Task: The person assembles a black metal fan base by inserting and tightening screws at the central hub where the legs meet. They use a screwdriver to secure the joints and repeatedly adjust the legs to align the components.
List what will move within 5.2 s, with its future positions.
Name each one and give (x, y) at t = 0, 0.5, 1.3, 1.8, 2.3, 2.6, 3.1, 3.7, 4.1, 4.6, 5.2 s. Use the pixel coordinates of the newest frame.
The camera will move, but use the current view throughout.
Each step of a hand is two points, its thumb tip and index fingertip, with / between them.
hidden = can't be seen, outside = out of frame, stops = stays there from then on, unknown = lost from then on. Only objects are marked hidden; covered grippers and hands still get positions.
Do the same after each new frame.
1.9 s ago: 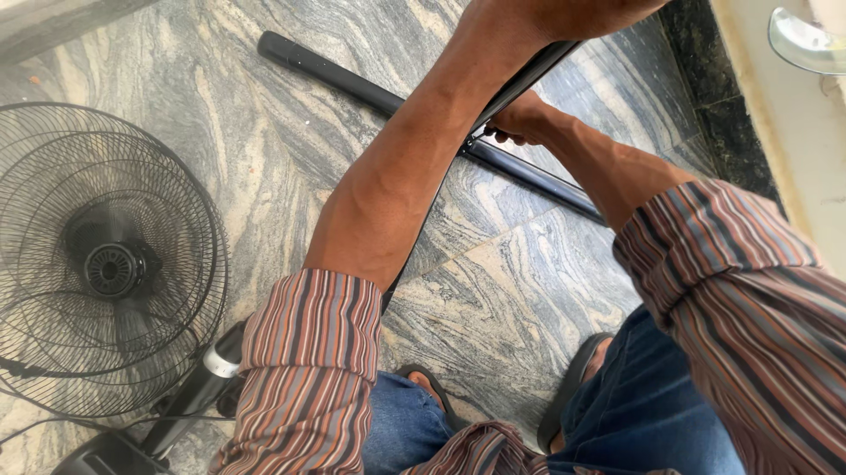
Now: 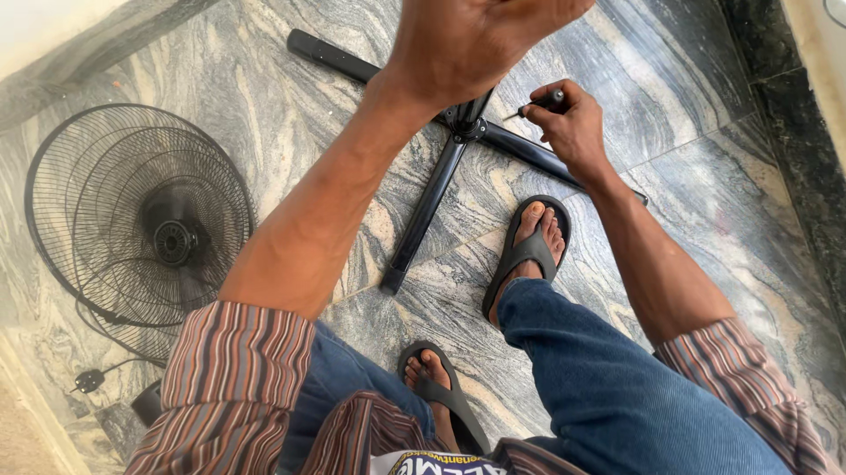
black screwdriver handle: (543, 103) (537, 110) (525, 141) (514, 148) (620, 96) (548, 128) (557, 153) (557, 157) (588, 135) (583, 136) (581, 136)
silver metal screwdriver shaft: (510, 117) (503, 124) (489, 168) (492, 173) (504, 197) (495, 143) (525, 118) (538, 87) (520, 106) (532, 106) (534, 116)
left hand: (567, 9)/(546, 28) outside/(536, 27) (490, 172)/(483, 166) (496, 179)/(488, 187) (498, 203)/(492, 212) (490, 170)/(497, 183) (539, 141)/(544, 143) (555, 110)/(559, 105) (548, 119)/(547, 112) (558, 119)/(558, 113) (569, 121)/(562, 118)
right hand: (528, 108)/(534, 101) (526, 112)/(530, 108) (523, 130)/(525, 139) (513, 131)/(516, 145) (608, 79)/(601, 99) (549, 115)/(542, 118) (551, 151)/(555, 143) (548, 159)/(553, 146) (609, 128)/(600, 127) (602, 133)/(595, 131) (601, 130)/(594, 130)

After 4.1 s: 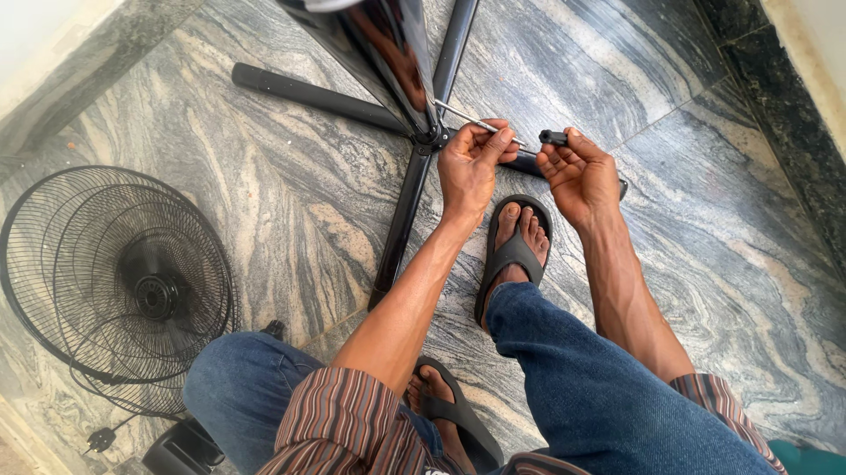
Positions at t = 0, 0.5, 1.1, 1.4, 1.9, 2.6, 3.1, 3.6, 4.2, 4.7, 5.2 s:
black screwdriver handle: (556, 139) (551, 141) (548, 141) (553, 143) (555, 143) (519, 144) (461, 106) (454, 104) (438, 108) stops
silver metal screwdriver shaft: (481, 123) (492, 122) (498, 129) (504, 132) (515, 153) (476, 167) (435, 122) (432, 120) hidden hidden hidden
left hand: (510, 133)/(509, 125) (518, 132)/(519, 125) (529, 134)/(524, 129) (508, 138)/(504, 121) (507, 153)/(502, 154) (465, 178)/(461, 168) (401, 207)/(389, 196) stops
right hand: (575, 130)/(568, 130) (569, 136)/(562, 134) (567, 134)/(560, 134) (573, 131)/(568, 135) (566, 126)/(566, 130) (501, 137)/(510, 137) (449, 116)/(455, 102) (445, 112)/(450, 100) (431, 113)/(432, 101) (434, 112)/(441, 115) (434, 114)/(454, 122)

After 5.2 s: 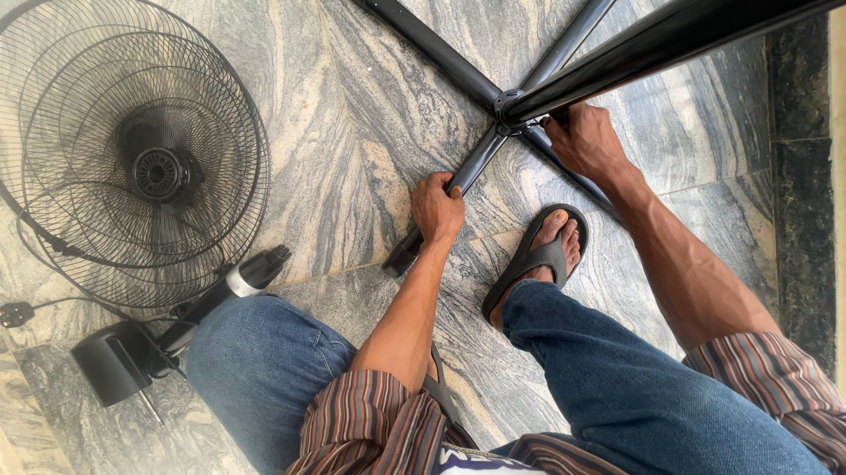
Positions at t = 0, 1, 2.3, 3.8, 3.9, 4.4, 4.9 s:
left hand: (457, 188)/(447, 177) (460, 191)/(451, 177) (470, 192)/(458, 180) stops
right hand: (550, 118)/(563, 135) (539, 115)/(545, 140) (544, 124)/(550, 140) (554, 131)/(548, 128) (555, 128)/(553, 128) (553, 126)/(557, 141) (559, 132)/(562, 145)

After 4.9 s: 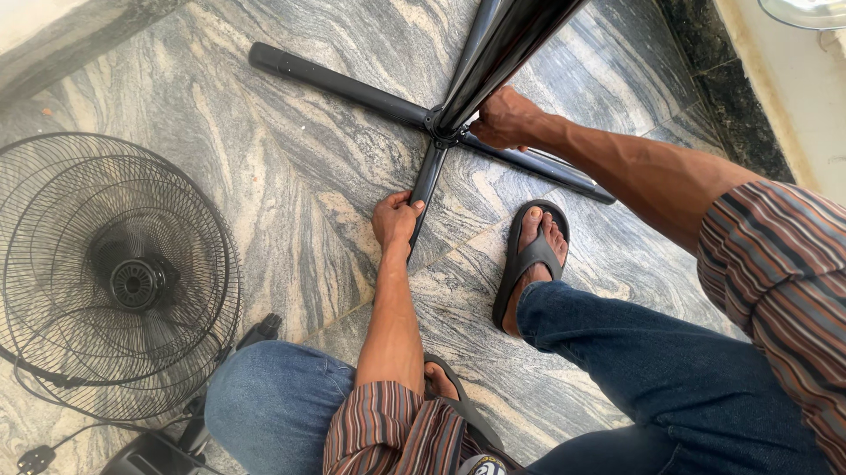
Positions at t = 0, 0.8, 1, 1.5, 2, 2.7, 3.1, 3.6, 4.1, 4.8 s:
black screwdriver handle: hidden hidden hidden hidden hidden (476, 125) (483, 128) (492, 110) (486, 115) (479, 114)
left hand: (421, 204)/(412, 196) (423, 204)/(412, 195) (423, 203)/(412, 193) (423, 206)/(412, 196) (424, 203)/(412, 194) (447, 165)/(446, 159) (440, 176)/(439, 170) (421, 188)/(419, 181) stops
right hand: (477, 122)/(485, 133) (474, 124)/(465, 128) (470, 126)/(459, 125) (481, 130)/(469, 131) (474, 129)/(469, 127) (468, 135)/(490, 135) (480, 140)/(482, 136) (479, 117)/(487, 119) (477, 124)/(484, 115) (468, 124)/(482, 121)

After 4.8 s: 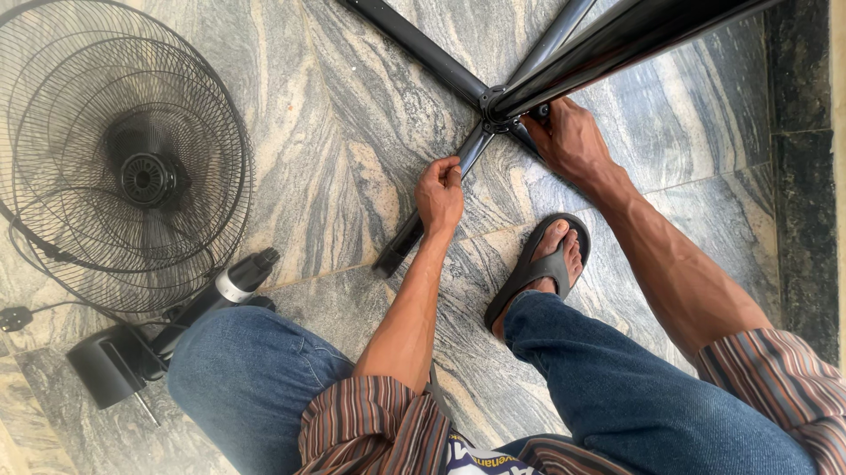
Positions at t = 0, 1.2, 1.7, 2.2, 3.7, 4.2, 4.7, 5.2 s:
black screwdriver handle: (539, 112) (538, 120) (537, 125) (535, 124) (606, 171) (587, 175) (581, 170) (559, 126)
silver metal screwdriver shaft: hidden hidden hidden hidden (561, 171) (536, 184) (536, 179) (529, 129)
left hand: (456, 168)/(456, 161) (457, 169)/(458, 163) (455, 168)/(457, 161) (457, 166)/(458, 159) (546, 173)/(542, 167) (514, 185)/(515, 187) (505, 183)/(509, 186) (471, 162)/(483, 178)
right hand: (524, 119)/(540, 120) (525, 127)/(533, 125) (523, 129)/(527, 129) (525, 132)/(529, 125) (599, 178)/(605, 161) (585, 183)/(584, 166) (581, 171)/(578, 162) (542, 129)/(556, 120)

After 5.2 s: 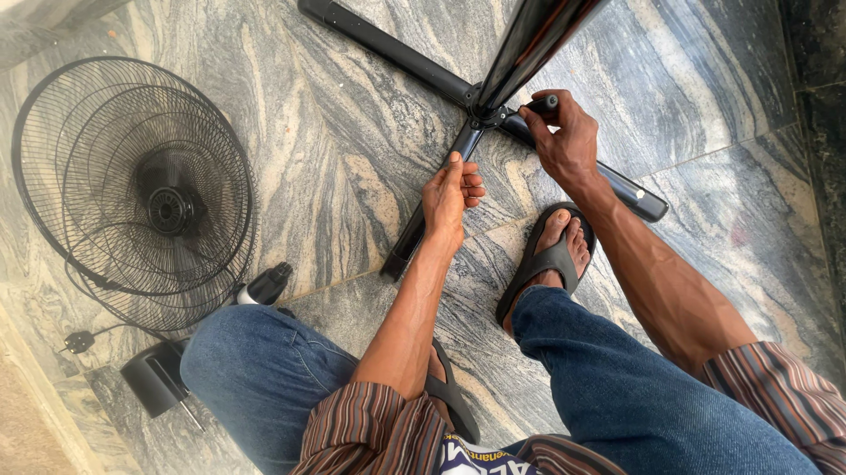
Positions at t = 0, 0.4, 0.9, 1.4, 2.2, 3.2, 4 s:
black screwdriver handle: (542, 106) (536, 101) (528, 99) (522, 100) (519, 113) (534, 127) (558, 142)
silver metal screwdriver shaft: (512, 113) (509, 111) hidden hidden hidden (506, 129) (534, 166)
left hand: (457, 156)/(474, 170) (451, 158)/(467, 166) (446, 159)/(462, 165) (446, 161)/(461, 166) (527, 116)/(509, 112) (496, 168)/(488, 156) (535, 175)/(527, 180)
right hand: (525, 112)/(539, 99) (520, 109)/(532, 97) (513, 111)/(525, 99) (511, 115)/(518, 111) (517, 118)/(517, 103) (525, 133)/(529, 120) (560, 129)/(562, 142)

